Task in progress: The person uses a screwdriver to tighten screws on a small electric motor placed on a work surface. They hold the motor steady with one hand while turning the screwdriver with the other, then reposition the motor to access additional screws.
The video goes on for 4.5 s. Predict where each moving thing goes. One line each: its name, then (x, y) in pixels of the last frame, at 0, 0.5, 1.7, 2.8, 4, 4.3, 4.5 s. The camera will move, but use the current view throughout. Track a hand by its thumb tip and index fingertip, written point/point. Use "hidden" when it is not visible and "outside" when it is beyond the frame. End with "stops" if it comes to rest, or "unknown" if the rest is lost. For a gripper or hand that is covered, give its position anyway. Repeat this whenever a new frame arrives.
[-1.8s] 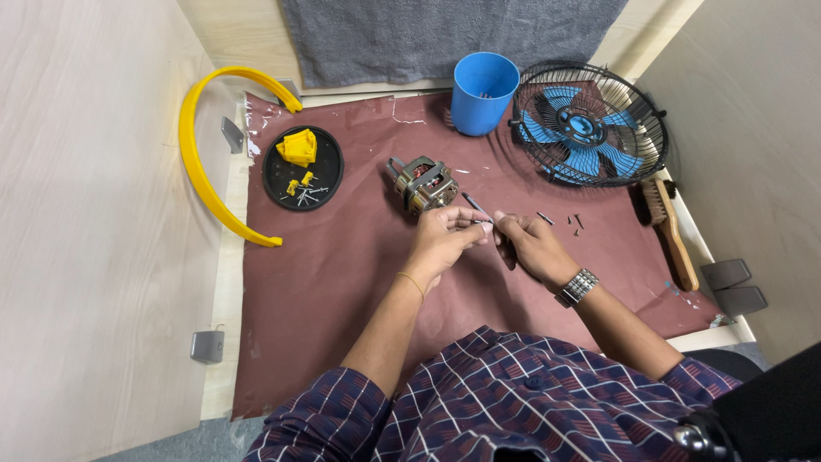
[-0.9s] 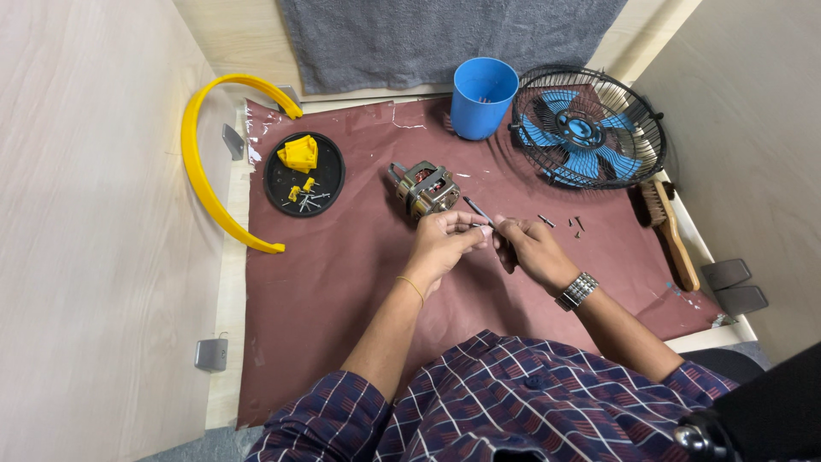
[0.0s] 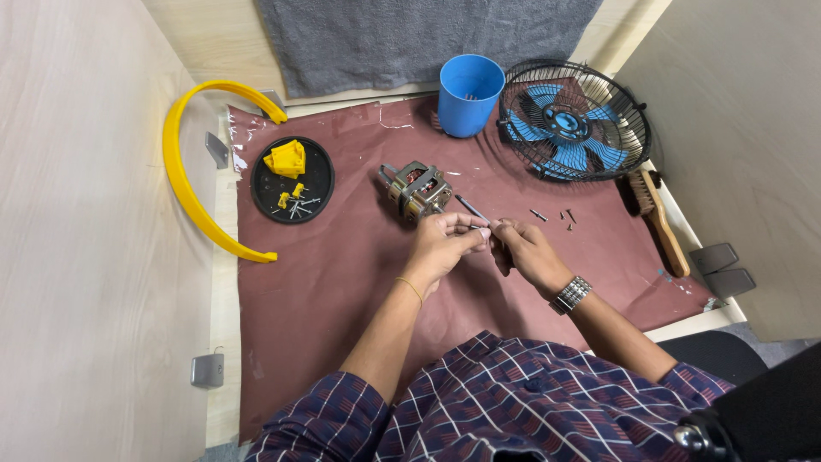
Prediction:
right hand: (496, 222)/(493, 245) (501, 221)/(498, 245) (509, 225)/(503, 248) (510, 239)/(502, 238) (505, 234)/(496, 246) (505, 230)/(498, 255) (513, 234)/(502, 246)

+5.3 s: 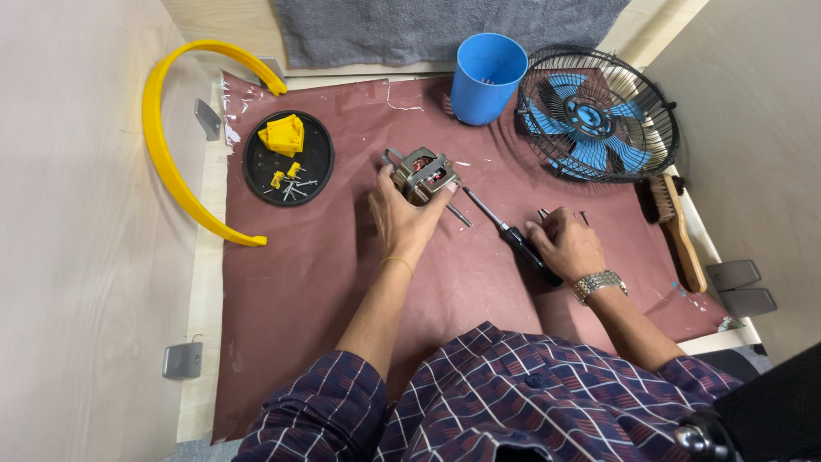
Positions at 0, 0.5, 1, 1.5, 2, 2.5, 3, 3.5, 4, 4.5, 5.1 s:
small metal electric motor: (423, 176) (425, 170) (428, 175) (429, 167) (419, 175) (417, 173) (411, 162) stops
black-handled screwdriver: (509, 234) (509, 234) (509, 234) (509, 234) (509, 234) (513, 225) (497, 215) (489, 223) (485, 227) stops
left hand: (453, 190)/(390, 166) (461, 186)/(401, 147) (436, 207)/(436, 134) (452, 199)/(446, 145) (452, 198)/(447, 176) (454, 181)/(416, 143) (435, 177)/(412, 130) (434, 173)/(406, 124) (428, 183)/(397, 122) stops
right hand: (528, 227)/(549, 226) (514, 254)/(530, 238) (511, 255)/(528, 238) (512, 253)/(529, 236) (514, 253)/(531, 236) (515, 247)/(528, 235) (501, 230)/(500, 240) (491, 236)/(493, 248) (487, 238)/(487, 250) (490, 243)/(492, 262) (491, 243)/(489, 258)

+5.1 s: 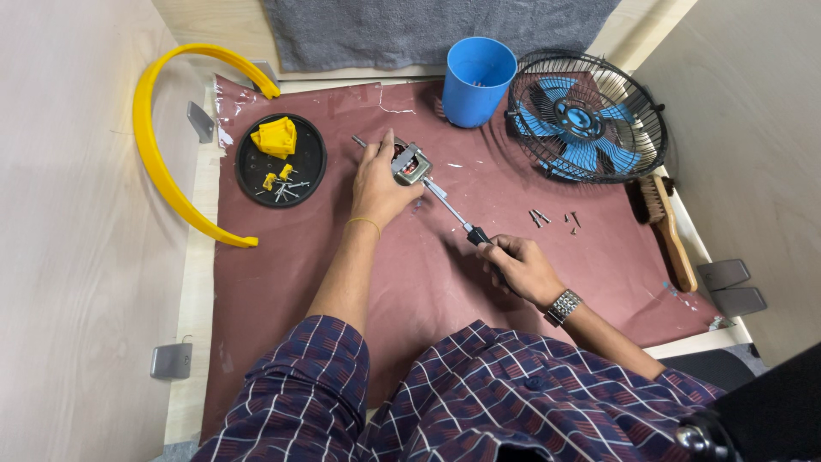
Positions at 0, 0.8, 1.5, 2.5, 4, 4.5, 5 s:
right hand: (483, 246)/(482, 261) (498, 230)/(485, 253) (503, 234)/(488, 259) (498, 238)/(481, 258) (490, 246)/(500, 243) (485, 241)/(490, 251) (488, 237)/(486, 252)

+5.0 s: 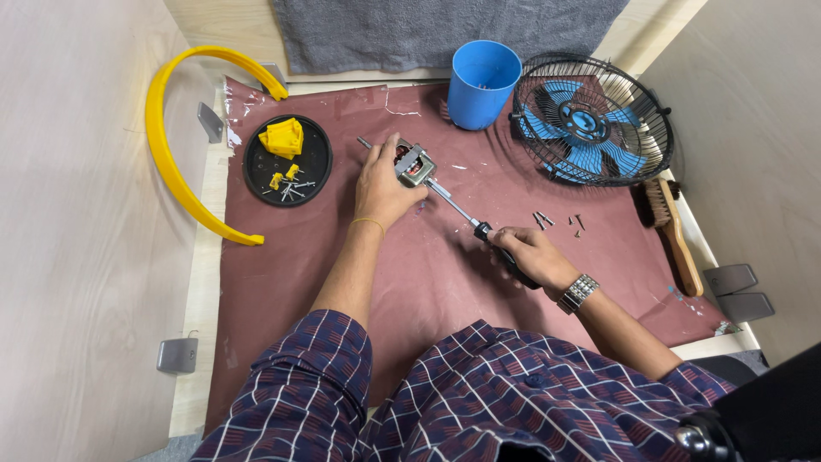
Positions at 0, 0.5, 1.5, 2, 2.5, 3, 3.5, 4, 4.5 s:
small metal electric motor: (408, 164) (408, 164) (415, 146) (408, 159) (405, 168) (406, 160) (408, 167) stops
black-handled screwdriver: (482, 231) (484, 232) (497, 215) (490, 224) (483, 230) (484, 229) (492, 229) (478, 240) (478, 243)
left hand: (423, 191)/(394, 133) (423, 191)/(396, 132) (440, 138)/(410, 124) (423, 167)/(379, 131) (412, 183)/(382, 159) (420, 177)/(382, 155) (422, 192)/(379, 165) (424, 205)/(382, 147) (420, 201)/(384, 153)
right hand: (492, 237)/(490, 252) (486, 243)/(498, 255) (499, 230)/(496, 235) (493, 239)/(490, 246) (487, 242)/(487, 258) (489, 241)/(485, 251) (496, 241)/(495, 256) (487, 253)/(488, 271) (488, 256)/(485, 272)

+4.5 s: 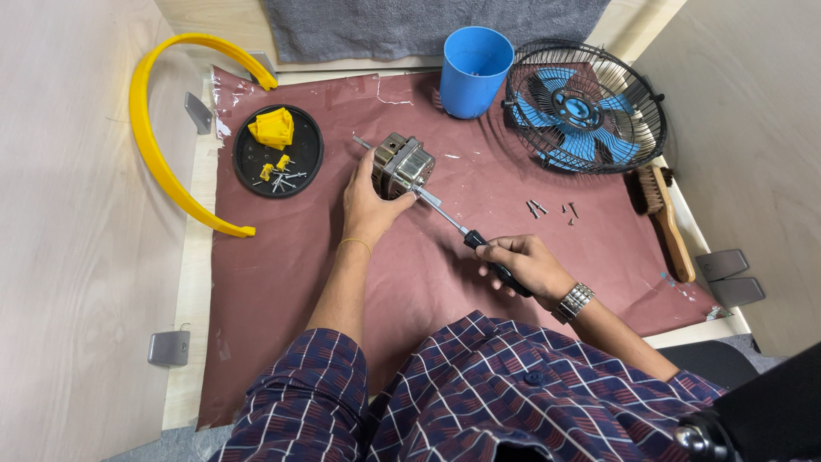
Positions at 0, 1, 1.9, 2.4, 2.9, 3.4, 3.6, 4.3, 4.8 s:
black-handled screwdriver: (472, 237) (475, 228) (472, 233) (471, 236) (476, 226) (482, 222) (481, 224) stops
right hand: (482, 250)/(479, 267) (487, 239)/(489, 256) (494, 238)/(486, 256) (497, 243)/(478, 261) (503, 233)/(496, 251) (510, 229)/(501, 240) (504, 227)/(493, 241) (504, 238)/(489, 261) (505, 231)/(492, 254)

